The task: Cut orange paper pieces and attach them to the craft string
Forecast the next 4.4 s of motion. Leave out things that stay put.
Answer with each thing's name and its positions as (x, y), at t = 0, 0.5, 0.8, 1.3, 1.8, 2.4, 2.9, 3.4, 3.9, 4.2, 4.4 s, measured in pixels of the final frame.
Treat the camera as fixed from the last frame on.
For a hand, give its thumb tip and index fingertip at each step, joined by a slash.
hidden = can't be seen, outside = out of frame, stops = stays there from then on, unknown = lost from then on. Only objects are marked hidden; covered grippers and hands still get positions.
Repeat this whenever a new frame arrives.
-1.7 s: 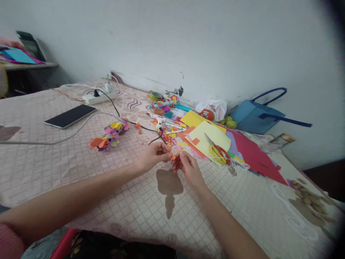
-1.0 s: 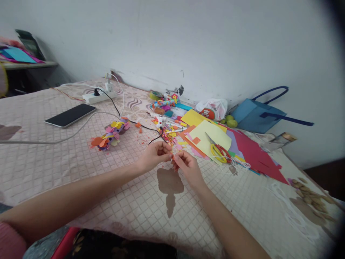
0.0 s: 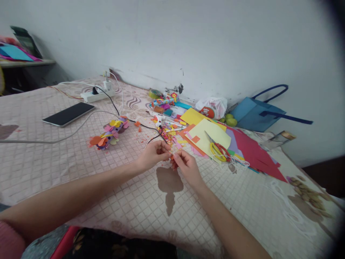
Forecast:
left hand: (174, 156)/(170, 151) (175, 156)/(170, 159) (175, 155)/(169, 159) (175, 155)/(170, 160) (176, 157)/(169, 161) (173, 149)/(169, 157) (173, 150)/(167, 155) (174, 152)/(166, 157) (172, 150)/(168, 157) (173, 157)/(168, 162) (173, 155)/(168, 162)

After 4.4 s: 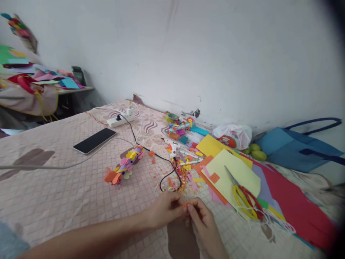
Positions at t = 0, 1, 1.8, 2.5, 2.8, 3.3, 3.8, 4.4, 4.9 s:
small orange paper piece: (186, 206) (188, 206) (188, 208) (188, 189) (184, 185) (182, 183) (182, 186) (189, 206) (188, 209)
scissors with yellow and red handles: (241, 193) (241, 193) (241, 193) (241, 193) (241, 192) (240, 191) (228, 193) (207, 197) (207, 199)
left hand: (190, 209)/(183, 215) (192, 205)/(185, 210) (193, 208)/(184, 208) (192, 191)/(184, 192) (188, 186)/(181, 188) (184, 184)/(178, 185) (185, 187)/(178, 189) (193, 209)/(184, 208) (192, 207)/(183, 207)
right hand: (190, 204)/(187, 213) (191, 205)/(190, 212) (197, 204)/(193, 210) (254, 192)/(254, 192) (253, 204)/(254, 205) (249, 195)/(255, 197) unknown

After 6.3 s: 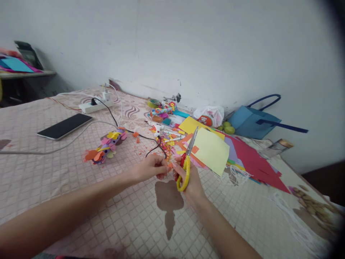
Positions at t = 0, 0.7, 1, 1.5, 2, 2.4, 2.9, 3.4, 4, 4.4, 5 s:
small orange paper piece: (170, 166) (165, 146) (167, 139) (163, 142) (166, 152) (173, 168) (167, 152) (166, 138) (168, 142) stops
scissors with yellow and red handles: (187, 161) (178, 168) (178, 168) (176, 170) (186, 162) (191, 161) (186, 161) (180, 168) stops
left hand: (174, 168)/(166, 173) (167, 144)/(163, 149) (168, 136)/(164, 141) (164, 140)/(161, 145) (169, 149)/(164, 153) (176, 166)/(170, 171) (170, 149)/(164, 155) (168, 136)/(163, 141) (170, 139)/(165, 144) (169, 140)/(164, 145) (168, 141)/(164, 146)
right hand: (174, 163)/(177, 161) (171, 170)/(172, 176) (170, 172)/(174, 179) (169, 173)/(173, 182) (177, 165)/(178, 173) (176, 165)/(182, 167) (182, 161)/(179, 172) (174, 172)/(175, 180) (173, 173)/(177, 179) (173, 174)/(177, 181) (171, 175)/(178, 181)

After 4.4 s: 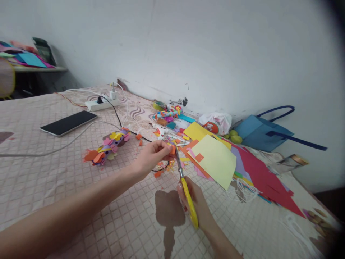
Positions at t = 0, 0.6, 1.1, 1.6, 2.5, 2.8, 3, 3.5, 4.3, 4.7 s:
right hand: (176, 185)/(180, 192) (174, 186)/(181, 193) (174, 186)/(181, 193) (174, 186)/(181, 194) (175, 185)/(181, 194) (176, 184)/(179, 194) (183, 181)/(180, 193) (176, 186)/(180, 195) stops

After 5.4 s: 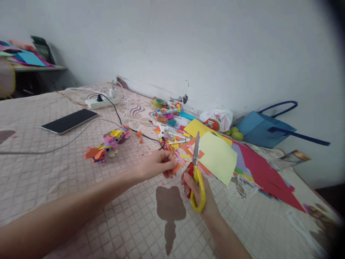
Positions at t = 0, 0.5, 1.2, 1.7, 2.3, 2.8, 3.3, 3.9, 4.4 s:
small orange paper piece: (177, 167) (179, 177) (178, 177) (173, 155) (170, 147) stops
scissors with yellow and red handles: (195, 170) (197, 168) (193, 169) (188, 174) (182, 178) stops
left hand: (182, 163)/(174, 167) (181, 173)/(181, 173) (183, 183)/(178, 176) (177, 154)/(171, 158) (173, 145)/(167, 149) stops
right hand: (183, 173)/(184, 179) (183, 174)/(187, 175) (179, 176)/(184, 177) (183, 174)/(180, 183) (175, 182)/(180, 190) stops

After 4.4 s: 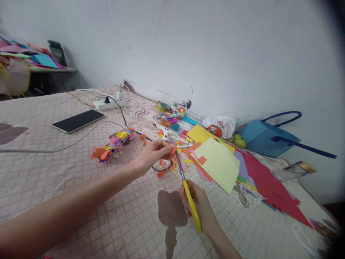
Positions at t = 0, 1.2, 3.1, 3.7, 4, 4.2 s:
small orange paper piece: (173, 150) (178, 188) (174, 151) stops
scissors with yellow and red handles: (185, 183) (195, 175) (186, 182) stops
left hand: (176, 147)/(171, 152) (183, 187)/(178, 189) (177, 150)/(172, 153) stops
right hand: (178, 186)/(184, 197) (180, 185)/(184, 185) (180, 186)/(186, 195) stops

